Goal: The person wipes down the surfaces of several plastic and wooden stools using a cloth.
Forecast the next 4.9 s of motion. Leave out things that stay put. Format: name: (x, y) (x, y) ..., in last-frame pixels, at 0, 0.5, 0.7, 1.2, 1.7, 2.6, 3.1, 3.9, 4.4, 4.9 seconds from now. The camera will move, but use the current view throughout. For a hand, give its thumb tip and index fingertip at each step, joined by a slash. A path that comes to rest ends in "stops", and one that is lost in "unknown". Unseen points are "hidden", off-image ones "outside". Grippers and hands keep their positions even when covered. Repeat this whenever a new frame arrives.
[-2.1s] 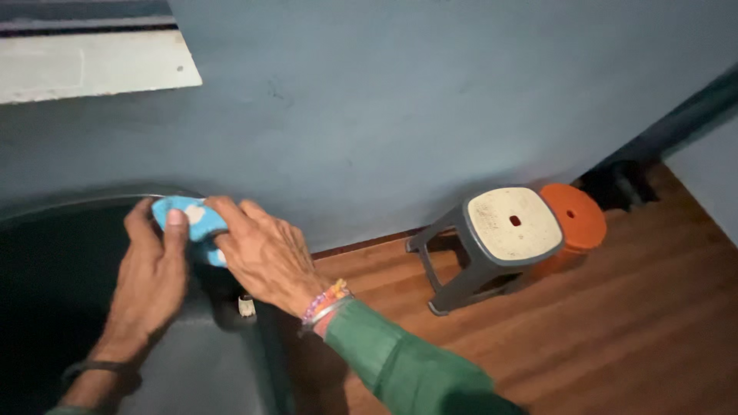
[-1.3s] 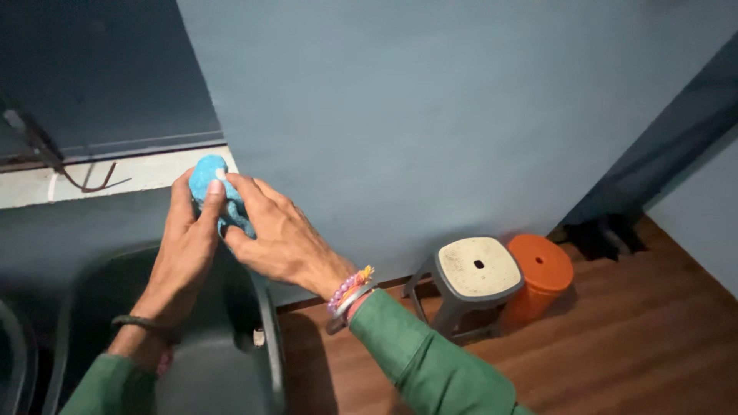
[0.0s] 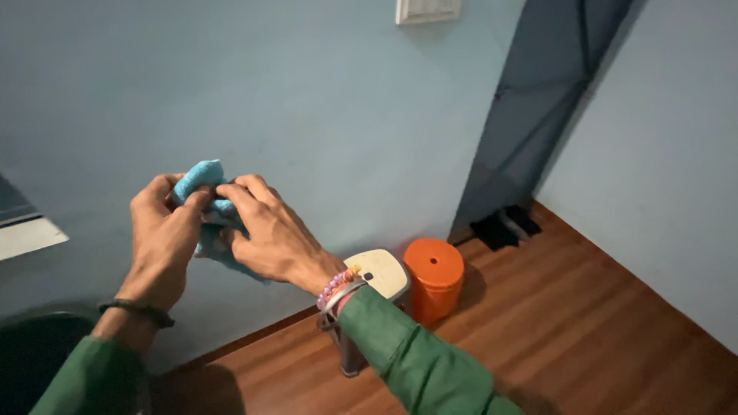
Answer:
blue cloth with white dots: (212, 207) (337, 184) (370, 170) (416, 147) (416, 151) (388, 219) (355, 263) (356, 266) (349, 263) (335, 212)
grey plastic stool with cream top: (371, 288) (371, 288) (371, 288) (371, 288) (371, 288) (371, 288) (371, 288) (372, 266) (378, 263) (379, 211)
left hand: (206, 190)/(202, 182) (327, 162)/(323, 157) (365, 150)/(358, 149) (416, 119)/(410, 134) (416, 143)/(414, 145) (389, 215)/(382, 209) (356, 260)/(343, 252) (360, 264)/(347, 259) (352, 262)/(338, 253) (334, 198)/(328, 193)
right hand: (229, 233)/(220, 187) (359, 201)/(375, 149) (391, 199)/(394, 135) (426, 159)/(425, 140) (416, 173)/(427, 139) (403, 235)/(400, 219) (376, 273)/(364, 261) (377, 291)/(372, 281) (377, 278)/(370, 273) (363, 224)/(352, 200)

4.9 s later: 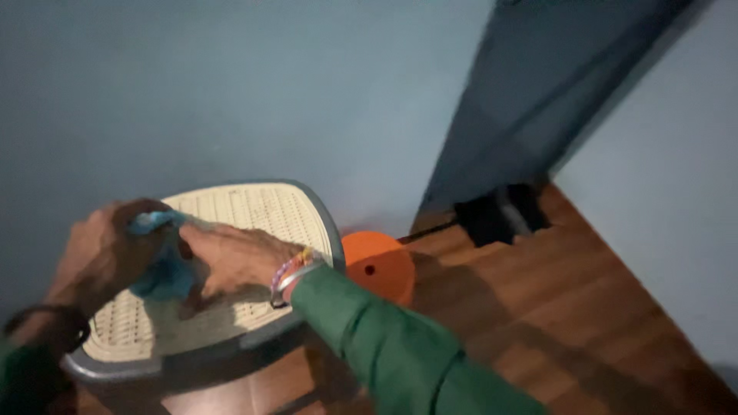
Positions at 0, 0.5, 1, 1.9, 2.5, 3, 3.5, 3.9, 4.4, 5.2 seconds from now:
blue cloth with white dots: (164, 259) (274, 184) (502, 123) (648, 194) (555, 168) (561, 170) (598, 177) (598, 184) (595, 194) (640, 207)
grey plastic stool with cream top: (213, 294) (320, 268) (542, 265) (737, 238) (627, 166) (627, 164) (648, 170) (648, 180) (637, 197) (678, 180)
left hand: (161, 232)/(160, 217) (279, 167)/(296, 135) (489, 123)/(504, 81) (642, 178)/(673, 177) (562, 159)/(567, 151) (559, 163)/(571, 153) (594, 173)/(607, 168) (596, 180)/(610, 175) (593, 190)/(604, 187) (615, 179)/(592, 200)
right hand: (189, 308)/(189, 245) (308, 231)/(301, 175) (519, 188)/(545, 114) (658, 223)/(674, 212) (575, 189)/(578, 178) (575, 195)/(578, 184) (595, 198)/(602, 185) (595, 208)/(602, 193) (585, 224)/(591, 212) (644, 204)/(641, 208)

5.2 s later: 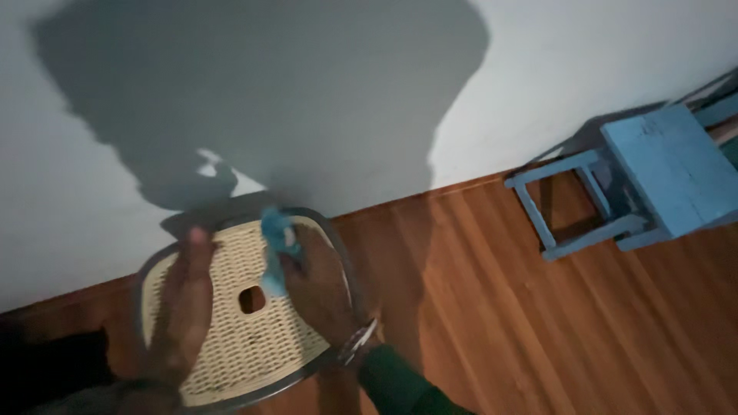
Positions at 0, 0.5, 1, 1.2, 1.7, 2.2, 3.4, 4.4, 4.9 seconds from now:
blue cloth with white dots: (277, 244) (263, 223) (248, 206) (216, 227) (224, 213) (261, 197) (292, 140) (200, 240) (297, 268)
left hand: (192, 237)/(216, 251) (234, 274)/(206, 250) (215, 262)/(190, 241) (223, 264)/(198, 237) (221, 262)/(195, 234) (217, 238)/(192, 209) (209, 242)/(189, 208) (212, 251)/(173, 215) (221, 240)/(200, 226)
right hand: (275, 250)/(278, 224) (254, 253)/(284, 213) (258, 227)/(262, 196) (242, 268)/(230, 232) (251, 261)/(243, 212) (289, 235)/(271, 213) (304, 192)/(298, 167) (249, 283)/(225, 267) (327, 288)/(314, 265)

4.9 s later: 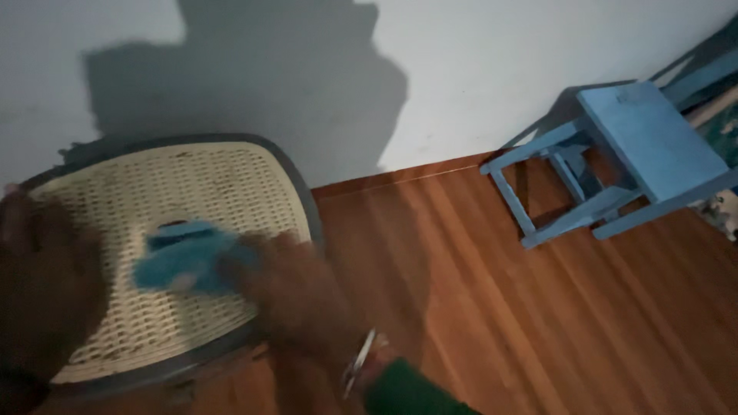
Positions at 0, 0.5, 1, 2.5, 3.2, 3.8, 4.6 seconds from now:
blue cloth with white dots: (194, 261) (241, 157) (153, 164) (163, 218) (202, 206) (185, 195) (168, 183)
left hand: (95, 240)/(64, 224) (164, 252)/(129, 211) (116, 248)/(62, 209) (134, 235)/(95, 196) (151, 239)/(125, 199) (125, 217)/(101, 172) (122, 224)/(100, 177)
right hand: (240, 284)/(220, 256) (256, 203)/(250, 189) (178, 227)/(164, 178) (200, 316)/(180, 270) (233, 271)/(222, 235) (191, 262)/(192, 222) (172, 251)/(176, 209)

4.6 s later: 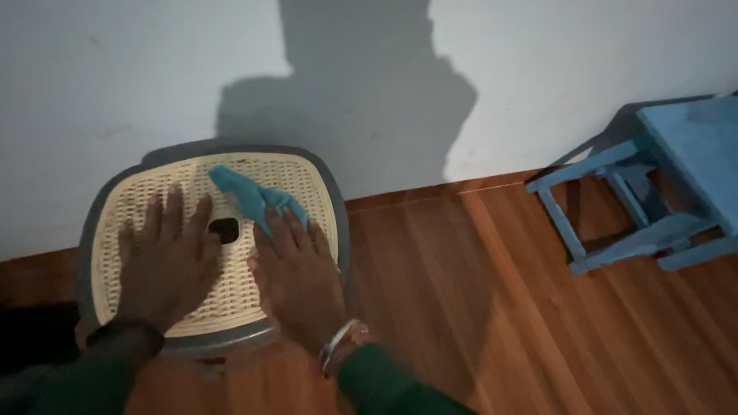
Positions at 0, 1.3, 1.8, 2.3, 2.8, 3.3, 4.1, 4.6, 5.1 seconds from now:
blue cloth with white dots: (256, 201) (240, 145) hidden hidden hidden hidden hidden hidden hidden
left hand: (214, 235)/(201, 195) outside unknown
right hand: (255, 261)/(260, 223) (239, 100)/outside unknown

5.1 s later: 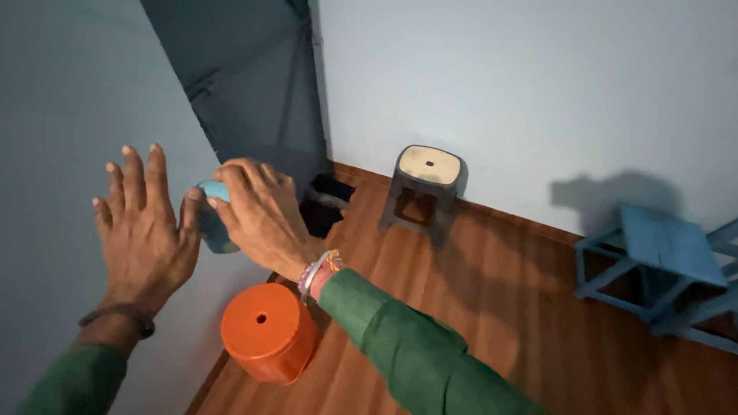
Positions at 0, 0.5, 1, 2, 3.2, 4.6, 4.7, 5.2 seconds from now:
blue cloth with white dots: (214, 216) (192, 228) (198, 259) (258, 359) (277, 330) (466, 201) (470, 200) (477, 203)
round orange plastic stool: (268, 331) (268, 331) (268, 331) (250, 327) (272, 295) (470, 186) (474, 187) (484, 190)
left hand: (196, 190)/(153, 151) (175, 206)/(137, 172) (179, 251)/(152, 231) (232, 335)/(208, 313) (251, 311)/(222, 283) (439, 173)/(435, 138) (443, 167)/(440, 135) (462, 166)/(459, 142)
right hand: (211, 200)/(218, 179) (187, 214)/(186, 195) (193, 256)/(196, 244) (251, 345)/(249, 329) (262, 327)/(265, 302) (451, 191)/(462, 177) (456, 188)/(467, 177) (470, 194)/(480, 186)

